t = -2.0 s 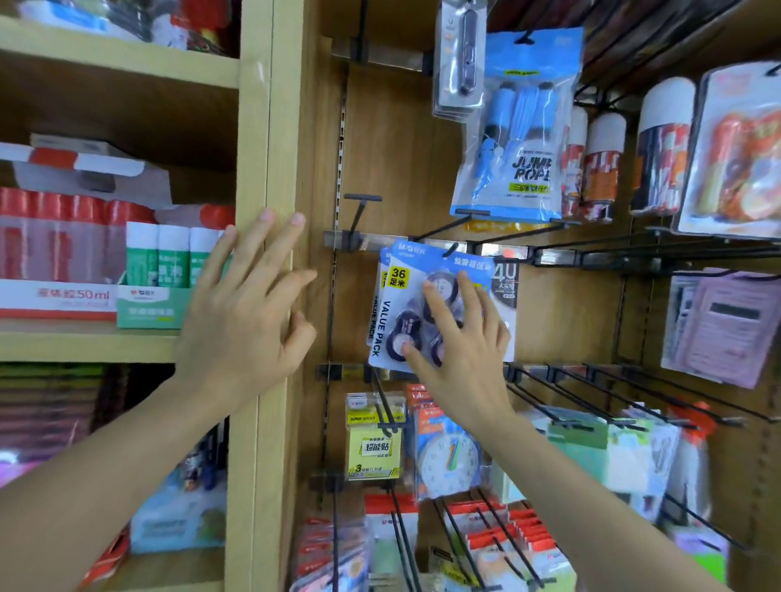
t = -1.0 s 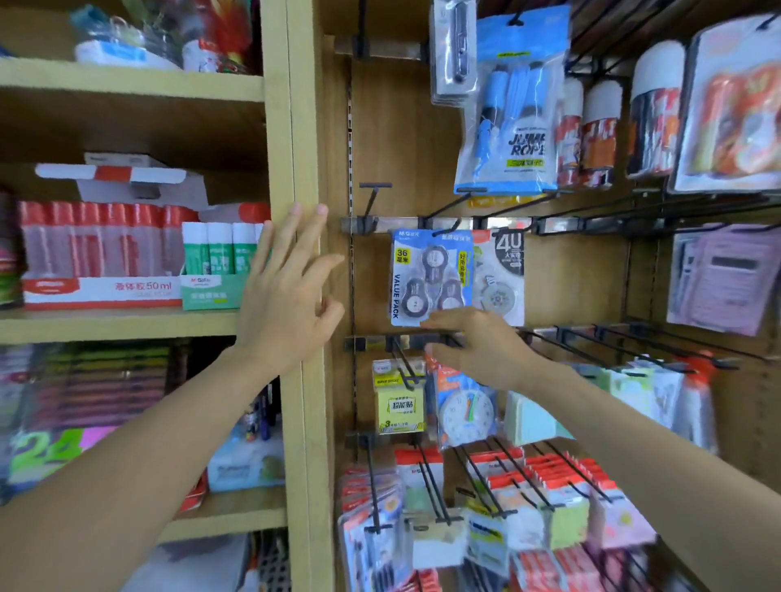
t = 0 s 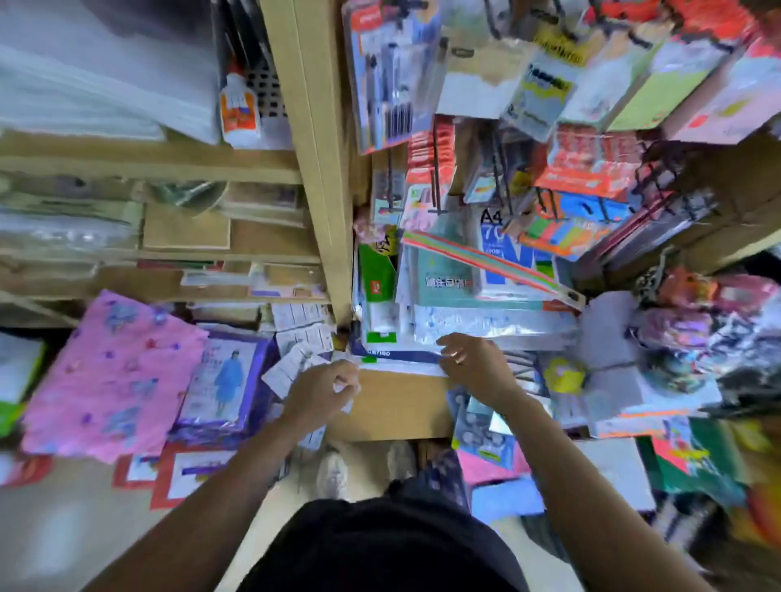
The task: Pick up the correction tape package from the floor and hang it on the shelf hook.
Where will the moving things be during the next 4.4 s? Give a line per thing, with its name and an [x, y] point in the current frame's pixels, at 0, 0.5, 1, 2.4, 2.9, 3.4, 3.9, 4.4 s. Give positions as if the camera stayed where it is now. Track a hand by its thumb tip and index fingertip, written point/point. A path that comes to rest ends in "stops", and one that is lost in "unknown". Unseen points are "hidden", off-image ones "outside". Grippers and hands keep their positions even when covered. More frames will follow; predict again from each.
holographic single correction tape pack: hidden [291, 428] [291, 428] [285, 437] [298, 436] [298, 438] [291, 370] [303, 178]
holographic single correction tape pack: hidden [330, 396] [330, 396] [319, 386] [334, 390] [347, 394] [364, 363] [459, 272]
left hand: [357, 387]/[361, 381] [305, 467]/[309, 465] [306, 441]/[300, 430] [273, 441]/[275, 441] [287, 440]/[288, 442] [289, 438]/[289, 444] [280, 386]/[277, 390] [289, 214]/[282, 201]
right hand: [442, 363]/[437, 351] [389, 432]/[391, 429] [352, 394]/[368, 385] [331, 373]/[337, 371] [346, 372]/[351, 381] [367, 397]/[362, 385] [394, 348]/[384, 347] [500, 211]/[501, 209]

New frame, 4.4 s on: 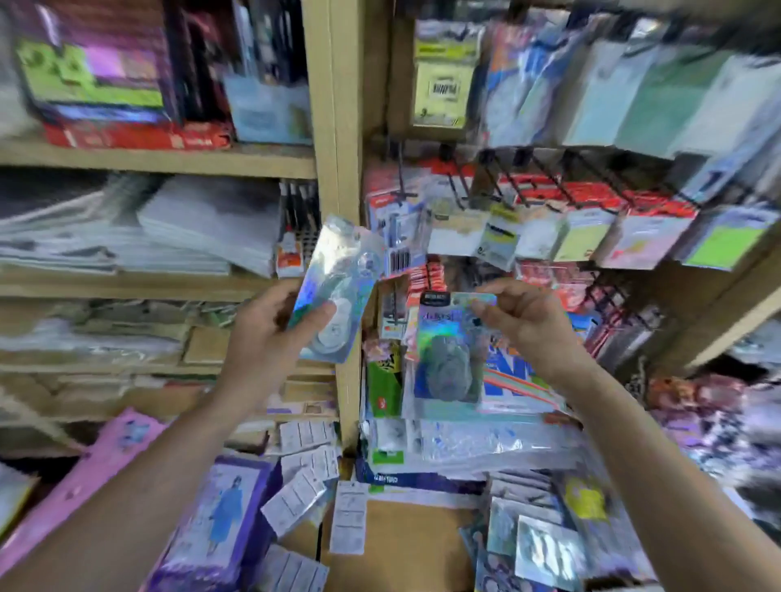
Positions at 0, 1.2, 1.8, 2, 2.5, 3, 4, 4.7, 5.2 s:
holographic single correction tape pack: [336, 290] outside outside outside outside outside outside outside outside
holographic single correction tape pack: [450, 349] outside outside outside outside outside hidden hidden hidden
left hand: [331, 308]/[329, 298] outside outside outside outside outside outside outside outside
right hand: [476, 307]/[475, 304] outside outside outside outside outside outside outside outside

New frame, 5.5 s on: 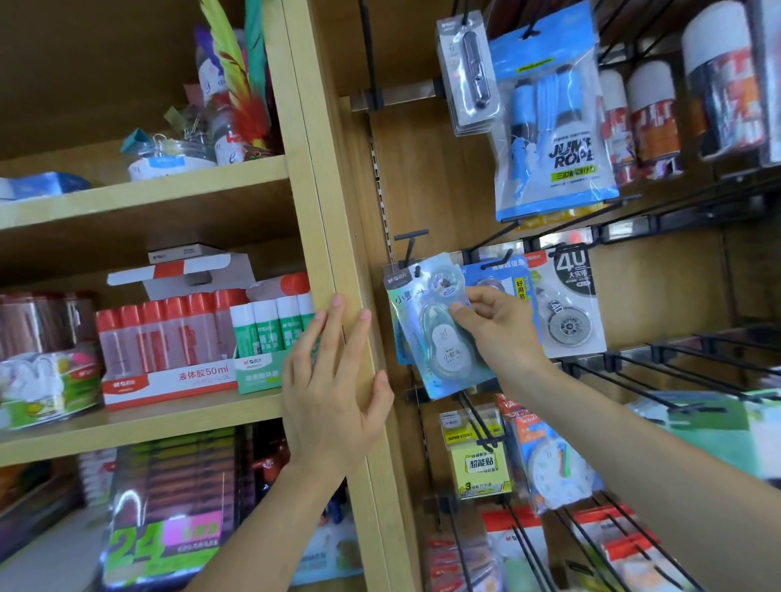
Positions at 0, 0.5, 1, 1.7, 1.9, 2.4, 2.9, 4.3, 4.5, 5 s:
holographic single correction tape pack: [441, 326] [425, 324] stops
left hand: [377, 368]/[358, 311] [376, 367]/[358, 311] [376, 367]/[356, 312] [378, 370]/[359, 312] [402, 428]/[397, 376] outside outside outside outside outside
right hand: [454, 303]/[449, 302] [428, 361]/[424, 308] [428, 354]/[404, 305] [503, 412]/[488, 389] [547, 467]/[532, 451] outside outside unknown

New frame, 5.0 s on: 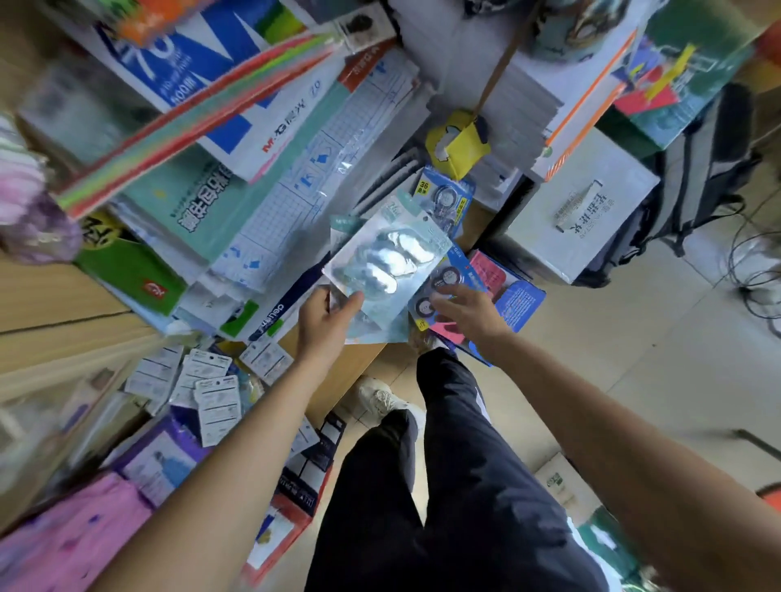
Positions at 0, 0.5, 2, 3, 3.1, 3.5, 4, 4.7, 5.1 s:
pale teal three-tape pack: [388, 259] [291, 383] hidden hidden hidden hidden hidden hidden hidden
pale teal three-tape pack: [370, 305] [281, 437] hidden hidden hidden hidden hidden hidden hidden
left hand: [359, 298]/[352, 301] [289, 413]/[269, 397] unknown
right hand: [431, 299]/[431, 299] [350, 356]/[366, 362] unknown

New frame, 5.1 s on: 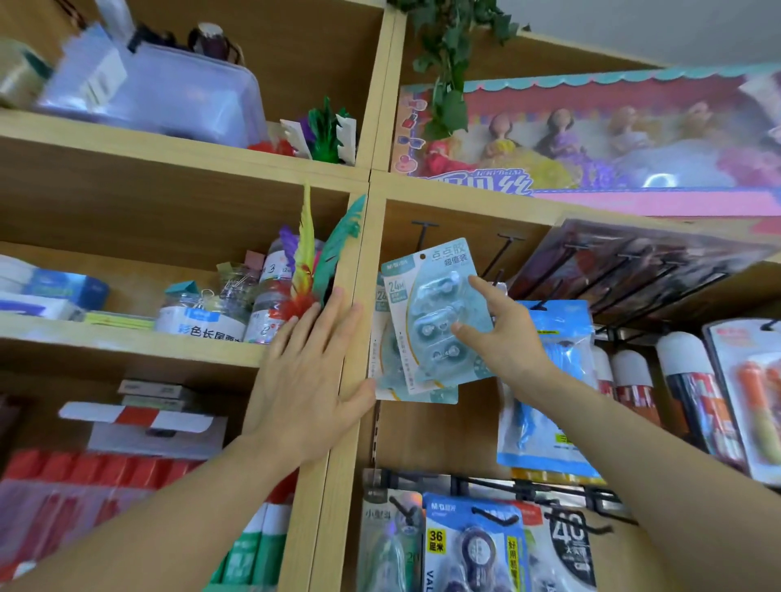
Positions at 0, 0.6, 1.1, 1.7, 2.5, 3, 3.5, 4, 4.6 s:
pale teal three-tape pack: [441, 316] [431, 329] [413, 331] [398, 354] [393, 364] stops
left hand: [370, 377]/[356, 304] [368, 377]/[355, 305] [372, 377]/[357, 302] [369, 376]/[357, 304] [381, 369]/[367, 327] outside unknown
right hand: [452, 322]/[468, 274] [444, 335]/[452, 297] [384, 387]/[392, 328] [378, 396]/[384, 355] [460, 394]/[457, 392] outside unknown

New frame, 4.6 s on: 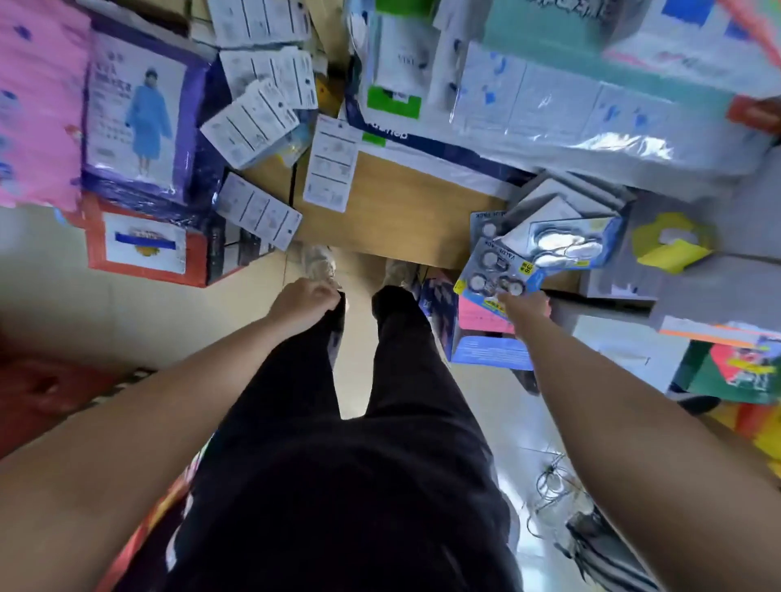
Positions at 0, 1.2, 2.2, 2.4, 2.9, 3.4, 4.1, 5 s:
blue value pack of correction tapes: [497, 277] [442, 273] [524, 180] [679, 98] hidden hidden hidden hidden
purple-blue 30m correction tape pack: [331, 162] [338, 145] [326, 102] outside hidden hidden hidden hidden
left hand: [335, 299]/[332, 310] [364, 186]/[322, 144] [285, 131]/[280, 134] outside unknown
right hand: [492, 293]/[516, 296] [450, 294]/[448, 293] [577, 201]/[570, 194] outside unknown

